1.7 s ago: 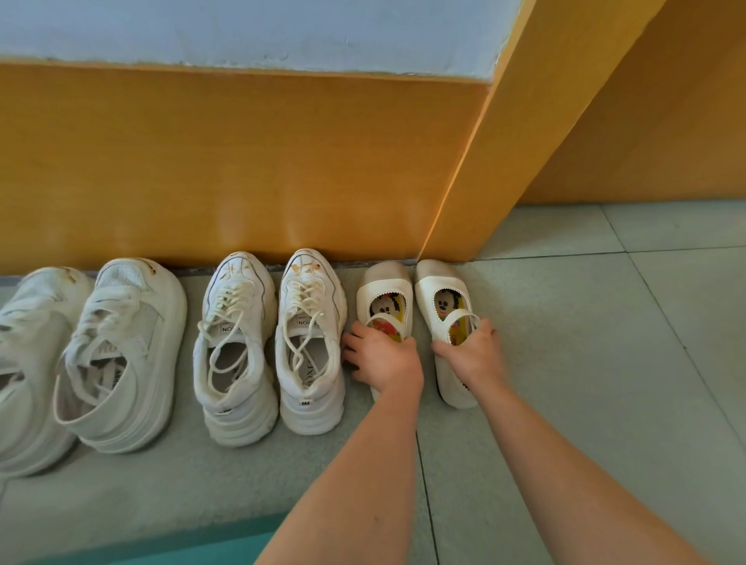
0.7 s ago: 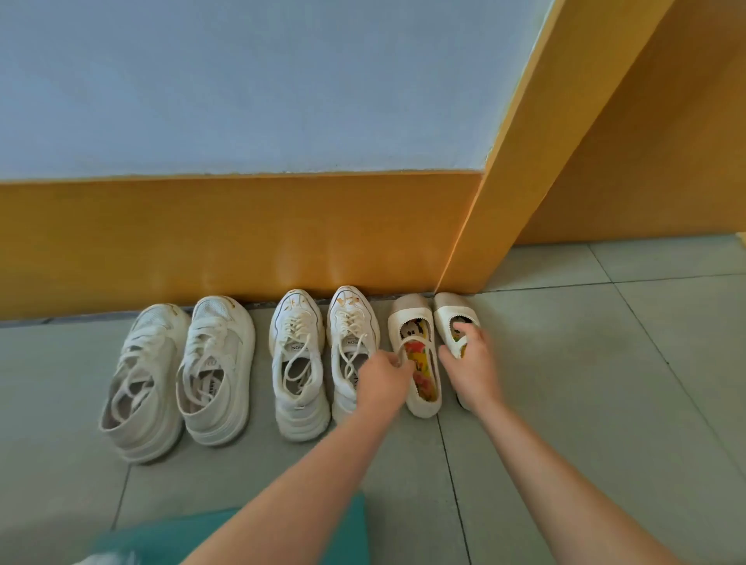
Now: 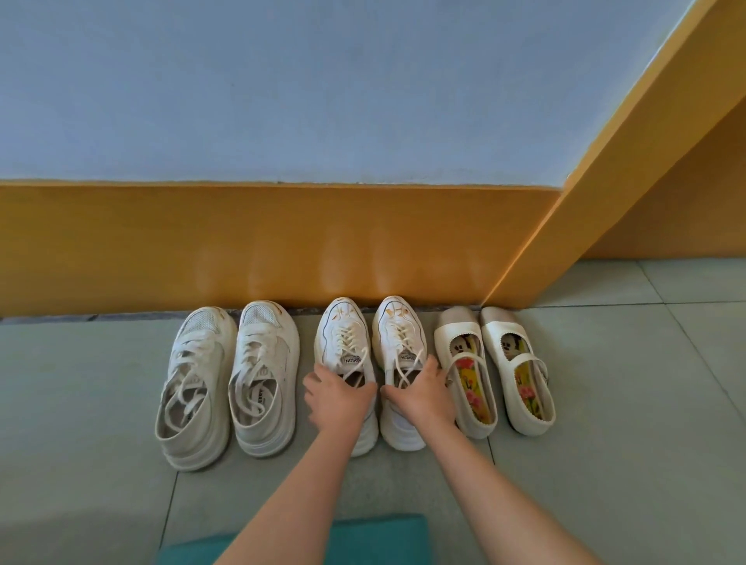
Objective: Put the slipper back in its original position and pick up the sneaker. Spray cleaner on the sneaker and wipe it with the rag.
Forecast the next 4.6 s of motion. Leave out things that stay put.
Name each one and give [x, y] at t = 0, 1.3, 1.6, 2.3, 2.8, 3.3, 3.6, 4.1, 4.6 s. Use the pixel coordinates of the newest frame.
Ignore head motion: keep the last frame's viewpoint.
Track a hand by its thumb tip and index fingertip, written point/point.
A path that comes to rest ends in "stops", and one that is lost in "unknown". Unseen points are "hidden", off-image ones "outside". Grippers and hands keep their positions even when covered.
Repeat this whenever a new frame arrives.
white sneaker with black piping (left foot): [345, 370] [323, 395] [288, 498] outside outside outside stops
white sneaker with black piping (right foot): [401, 367] [411, 391] [400, 509] outside outside outside outside stops
left hand: [374, 378]/[315, 364] [341, 406]/[285, 386] [303, 557]/[239, 513] outside outside outside outside outside outside
right hand: [382, 384]/[432, 352] [405, 410]/[455, 375] [384, 562]/[449, 502] outside outside outside outside outside/[167, 547] outside/[146, 562]

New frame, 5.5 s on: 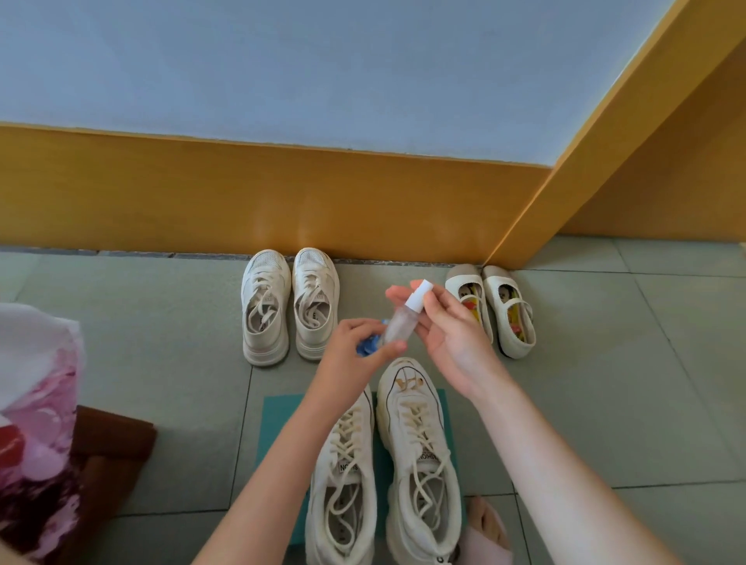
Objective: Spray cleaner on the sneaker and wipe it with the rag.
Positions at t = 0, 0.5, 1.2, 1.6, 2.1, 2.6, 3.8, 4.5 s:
blue and white rag: [369, 344] [371, 347] [339, 343] [334, 345] [318, 345] [316, 347] [306, 351] [279, 355]
small clear spray bottle: [407, 313] [462, 320] [430, 352] [429, 348] [415, 353] [422, 354] [426, 359] [349, 351]
left hand: [405, 344]/[398, 331] [375, 334]/[384, 323] [336, 332]/[341, 318] [333, 334]/[338, 320] [320, 334]/[324, 319] [318, 335]/[323, 321] [309, 337]/[314, 323] [281, 338]/[285, 324]
right hand: [427, 293]/[406, 286] [459, 298]/[441, 299] [407, 343]/[434, 366] [409, 336]/[432, 362] [397, 344]/[421, 367] [402, 343]/[426, 369] [406, 347]/[428, 375] [324, 343]/[353, 364]

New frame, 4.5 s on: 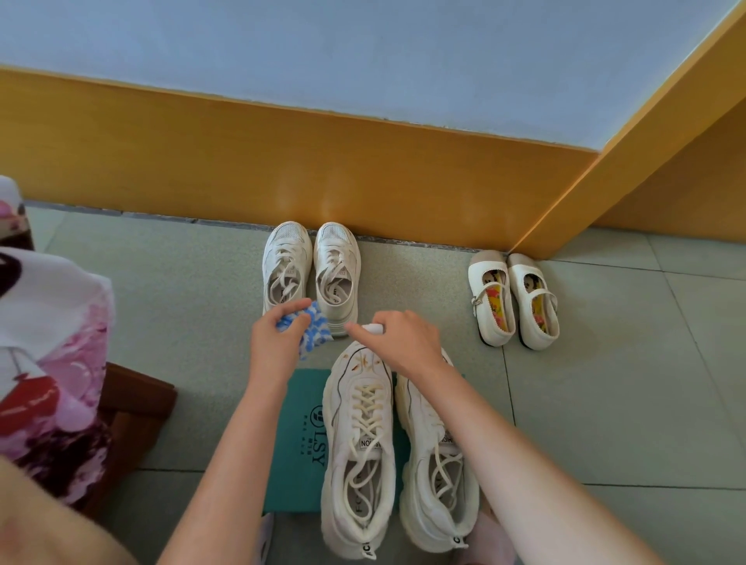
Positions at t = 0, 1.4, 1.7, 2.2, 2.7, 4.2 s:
blue and white rag: [309, 327] [293, 332] [291, 331] [292, 332] [294, 332] [336, 307]
small clear spray bottle: [373, 330] [356, 348] [366, 329] [382, 337] [405, 328] [297, 398]
left hand: [307, 311]/[311, 297] [290, 316]/[293, 302] [288, 316]/[290, 300] [288, 316]/[291, 300] [288, 313]/[291, 297] [323, 296]/[333, 272]
right hand: [350, 319]/[377, 342] [335, 338]/[363, 351] [341, 321]/[371, 344] [362, 326]/[386, 350] [377, 313]/[391, 341] [384, 295]/[372, 304]

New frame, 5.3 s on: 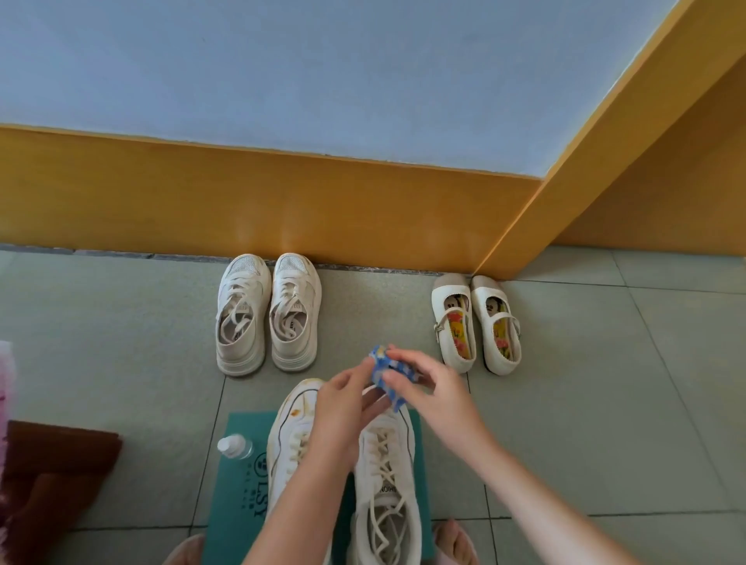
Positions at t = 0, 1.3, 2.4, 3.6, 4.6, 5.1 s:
blue and white rag: [393, 373] [388, 394] [412, 383] [423, 430] [398, 417] [435, 392]
left hand: [371, 360]/[382, 366] [406, 466]/[354, 422] [406, 475]/[355, 425] [403, 477]/[358, 428] stops
right hand: [383, 374]/[382, 350] [403, 393]/[379, 380] [416, 378]/[401, 364] [437, 424]/[408, 425] [411, 409]/[384, 413] [439, 387]/[419, 376]

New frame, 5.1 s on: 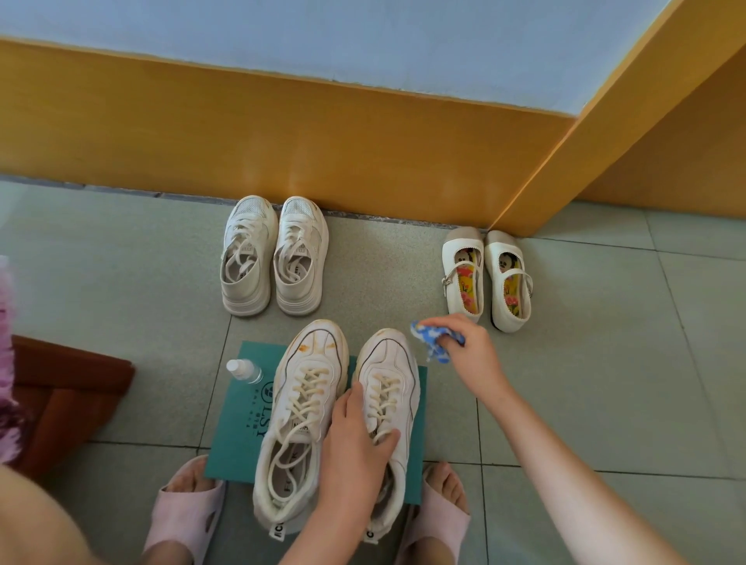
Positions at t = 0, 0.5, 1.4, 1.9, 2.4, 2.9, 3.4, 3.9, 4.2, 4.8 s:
blue and white rag: [434, 340] [384, 330] [426, 358] [425, 361] [421, 360] [438, 391] [369, 346] [430, 397] [418, 330] [426, 417]
right hand: [439, 336]/[419, 324] [392, 319]/[369, 324] [430, 354]/[412, 346] [434, 354]/[429, 337] [410, 366]/[415, 337] [431, 392]/[429, 369] [383, 349]/[367, 339] [426, 397]/[417, 379] [414, 333]/[404, 311] [420, 415]/[423, 390]

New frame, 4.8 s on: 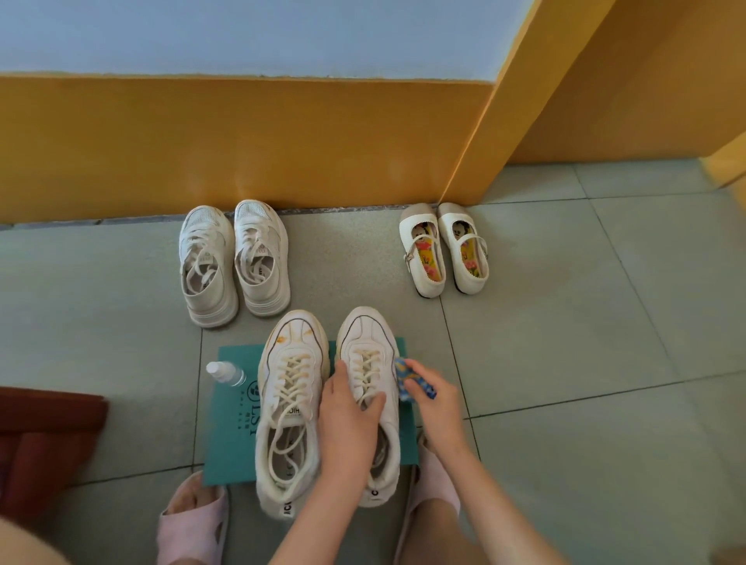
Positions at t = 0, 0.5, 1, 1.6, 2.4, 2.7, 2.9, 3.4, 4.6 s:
white sneaker with black piping (right foot): [369, 398] [371, 403] [370, 405] [372, 412] [367, 423] [367, 423] [367, 423] [364, 410] [394, 410]
blue and white rag: [410, 380] [409, 359] [403, 422] [412, 454] [408, 395] [349, 388] [310, 367] [287, 353] [376, 344]
left hand: [378, 388]/[337, 352] [381, 389]/[341, 355] [374, 387]/[339, 358] [372, 389]/[339, 360] [388, 378]/[409, 369] [342, 380]/[361, 364] [297, 352]/[307, 345] [279, 337]/[274, 331] [381, 342]/[379, 331]
right hand: [405, 380]/[403, 355] [404, 361]/[398, 339] [398, 426]/[388, 405] [408, 459]/[412, 431] [409, 392]/[417, 365] [356, 378]/[353, 361] [363, 371]/[382, 347] [340, 390]/[391, 343] [392, 398]/[415, 353]

